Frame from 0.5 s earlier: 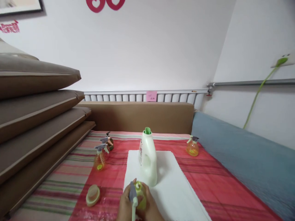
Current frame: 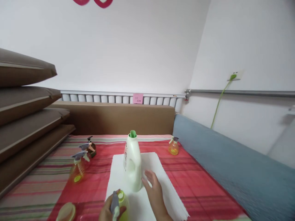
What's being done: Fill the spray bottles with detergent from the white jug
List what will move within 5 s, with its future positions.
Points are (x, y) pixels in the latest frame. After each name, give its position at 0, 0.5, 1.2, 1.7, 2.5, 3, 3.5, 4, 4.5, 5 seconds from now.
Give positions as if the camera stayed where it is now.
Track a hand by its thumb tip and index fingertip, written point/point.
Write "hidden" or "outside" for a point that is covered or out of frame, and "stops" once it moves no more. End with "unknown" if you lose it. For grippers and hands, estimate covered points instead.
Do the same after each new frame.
white detergent jug: (133, 162) (136, 165) outside (169, 217) (173, 211) stops
yellow-green spray bottle body: (123, 211) (122, 213) (124, 217) (129, 214) stops
gray and green trigger spray head: (115, 206) (115, 205) (119, 208) (123, 208) (125, 207) stops
right hand: (142, 181)/(143, 172) (138, 161)/(139, 165) (176, 214)/outside (171, 206)/(177, 208) (169, 199)/(173, 201) unknown

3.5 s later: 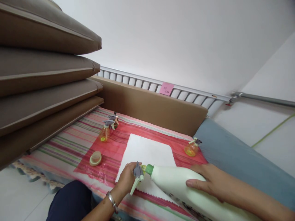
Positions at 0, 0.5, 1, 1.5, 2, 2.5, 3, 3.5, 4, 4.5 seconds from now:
white detergent jug: (191, 190) (191, 189) (191, 190) (192, 190) (192, 189) (192, 189) (192, 189) (190, 195) (166, 150) (168, 152)
yellow-green spray bottle body: (142, 176) (142, 177) (142, 177) (142, 177) (142, 177) (142, 177) (142, 177) (138, 176) stops
gray and green trigger spray head: (138, 171) (138, 172) (138, 172) (138, 172) (139, 172) (138, 172) (139, 172) (133, 168) (130, 167) (131, 166)
left hand: (140, 178)/(142, 165) (139, 177)/(142, 164) (139, 177)/(142, 165) (139, 178)/(142, 165) (139, 178)/(142, 165) (140, 178)/(142, 165) (140, 177)/(142, 165) (140, 174)/(138, 161) (137, 173)/(135, 161) (140, 174)/(136, 162)

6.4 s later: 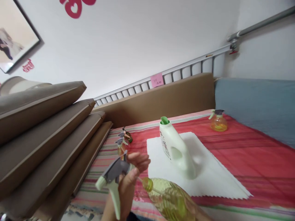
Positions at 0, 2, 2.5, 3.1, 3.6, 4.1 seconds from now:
yellow-green spray bottle body: (170, 200) hidden hidden (158, 198) (160, 209) (162, 220)
gray and green trigger spray head: (115, 171) (122, 162) (119, 162) (117, 160) (123, 165) (122, 168)
left hand: (135, 167)/(136, 155) (130, 164)/(139, 167) (131, 165)/(139, 168) (127, 161)/(134, 164) (133, 168)/(143, 172) (133, 173)/(142, 175)

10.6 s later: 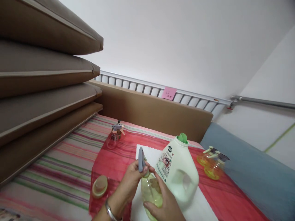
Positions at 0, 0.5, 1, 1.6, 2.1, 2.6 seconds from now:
yellow-green spray bottle body: (152, 194) (157, 196) (148, 196) (161, 203) (150, 179) (147, 182)
gray and green trigger spray head: (142, 160) (149, 160) (140, 162) (107, 147) (143, 169) (141, 169)
left hand: (149, 167)/(149, 166) (155, 171)/(155, 163) (148, 169)/(148, 166) (118, 147)/(117, 154) (152, 180)/(151, 168) (151, 179)/(149, 169)
right hand: (151, 203)/(153, 171) (153, 196)/(157, 174) (146, 200)/(150, 176) (159, 201)/(164, 183) (143, 184)/(150, 168) (203, 184)/(205, 178)

